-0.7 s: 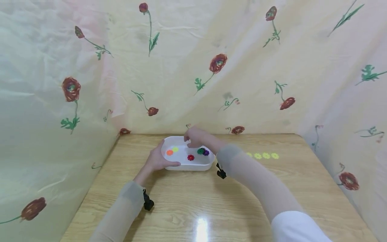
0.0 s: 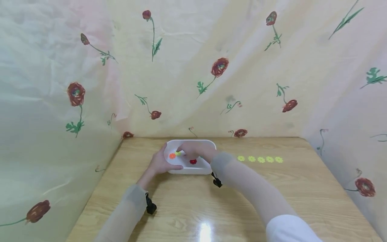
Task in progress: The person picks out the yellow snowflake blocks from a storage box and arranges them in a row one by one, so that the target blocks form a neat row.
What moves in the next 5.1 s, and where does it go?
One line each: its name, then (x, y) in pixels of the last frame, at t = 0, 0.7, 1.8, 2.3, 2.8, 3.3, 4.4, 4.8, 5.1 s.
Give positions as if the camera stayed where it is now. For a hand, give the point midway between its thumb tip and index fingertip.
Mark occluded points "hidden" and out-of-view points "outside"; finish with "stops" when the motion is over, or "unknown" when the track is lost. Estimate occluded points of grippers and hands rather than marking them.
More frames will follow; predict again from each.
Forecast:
yellow snowflake block: (178, 154) (181, 158) (187, 154) (192, 151) (203, 142) (215, 138) (246, 138) (257, 141) (267, 144)
right hand: (188, 155) (187, 159) (193, 158) (197, 154) (207, 145) (219, 140) (251, 139) (262, 142) (272, 145)

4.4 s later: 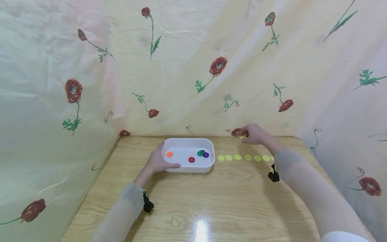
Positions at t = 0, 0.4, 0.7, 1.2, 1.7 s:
yellow snowflake block: (243, 137) (254, 140) (264, 143) (275, 150) hidden
right hand: (248, 138) (259, 141) (269, 144) (282, 151) unknown

